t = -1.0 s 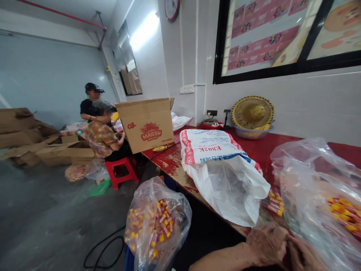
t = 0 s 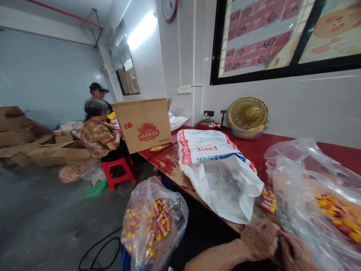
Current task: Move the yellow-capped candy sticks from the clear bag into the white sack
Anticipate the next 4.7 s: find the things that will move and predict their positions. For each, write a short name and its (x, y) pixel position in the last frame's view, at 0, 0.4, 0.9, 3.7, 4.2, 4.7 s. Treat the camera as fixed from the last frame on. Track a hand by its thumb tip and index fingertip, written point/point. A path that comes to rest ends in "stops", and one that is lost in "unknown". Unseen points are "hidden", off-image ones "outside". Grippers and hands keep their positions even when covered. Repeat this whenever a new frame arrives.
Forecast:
left hand: (278, 242)/(278, 231) (277, 242)/(277, 231) (277, 241)/(277, 232) (285, 222)/(276, 217) (276, 209)/(270, 207) (284, 220)/(281, 213)
right hand: (279, 237)/(274, 232) (279, 237)/(274, 233) (279, 237)/(275, 234) (299, 238)/(299, 222) (355, 231)/(347, 219) (345, 220)/(343, 214)

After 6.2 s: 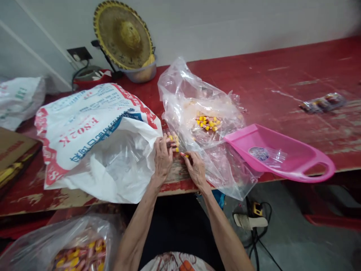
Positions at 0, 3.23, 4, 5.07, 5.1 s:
left hand: (171, 146)/(168, 135) (185, 158)/(184, 154) (189, 166)/(185, 165) stops
right hand: (185, 153)/(182, 154) (186, 158)/(182, 152) (188, 165)/(188, 160) unknown

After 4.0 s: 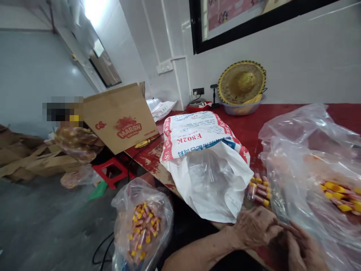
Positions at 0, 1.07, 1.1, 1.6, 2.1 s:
left hand: (279, 232)/(272, 224) (286, 235)/(278, 229) (284, 234)/(277, 228) (273, 219)/(277, 217) (261, 205)/(259, 202)

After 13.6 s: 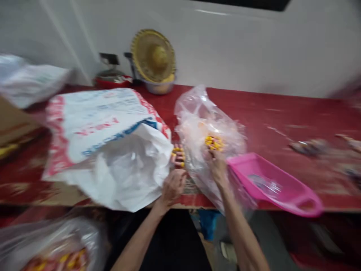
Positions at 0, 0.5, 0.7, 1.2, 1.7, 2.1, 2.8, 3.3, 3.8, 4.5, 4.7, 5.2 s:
yellow-capped candy stick: hidden hidden hidden hidden (191, 172) (192, 170) (191, 162) (189, 157) (191, 161) stops
left hand: (184, 175)/(187, 172) (187, 174)/(189, 172) (186, 175)/(189, 172) (186, 173)/(187, 169) (184, 167)/(183, 162) (184, 165)/(184, 159) (188, 168)/(193, 159) (180, 170)/(183, 167) (182, 152)/(178, 141) (177, 166)/(178, 161) (178, 170)/(178, 169) (184, 169)/(181, 165)

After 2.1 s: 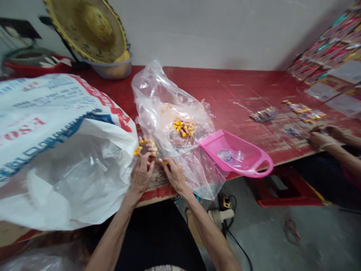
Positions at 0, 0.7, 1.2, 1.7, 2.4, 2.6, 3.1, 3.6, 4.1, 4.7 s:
yellow-capped candy stick: (164, 162) (160, 155) (158, 150) (162, 153) (161, 154) (160, 155) (160, 154) (159, 158) (157, 159) (155, 161)
yellow-capped candy stick: hidden hidden hidden hidden (143, 163) (148, 165) (149, 163) (148, 160) (148, 157) hidden
left hand: (154, 160)/(153, 153) (161, 161)/(164, 150) (150, 166)/(153, 161) (148, 146)/(141, 136) (146, 163)/(146, 157) (149, 167)/(149, 164) (153, 164)/(149, 161) (153, 166)/(152, 161) (148, 156)/(146, 153) (146, 157)/(148, 151)

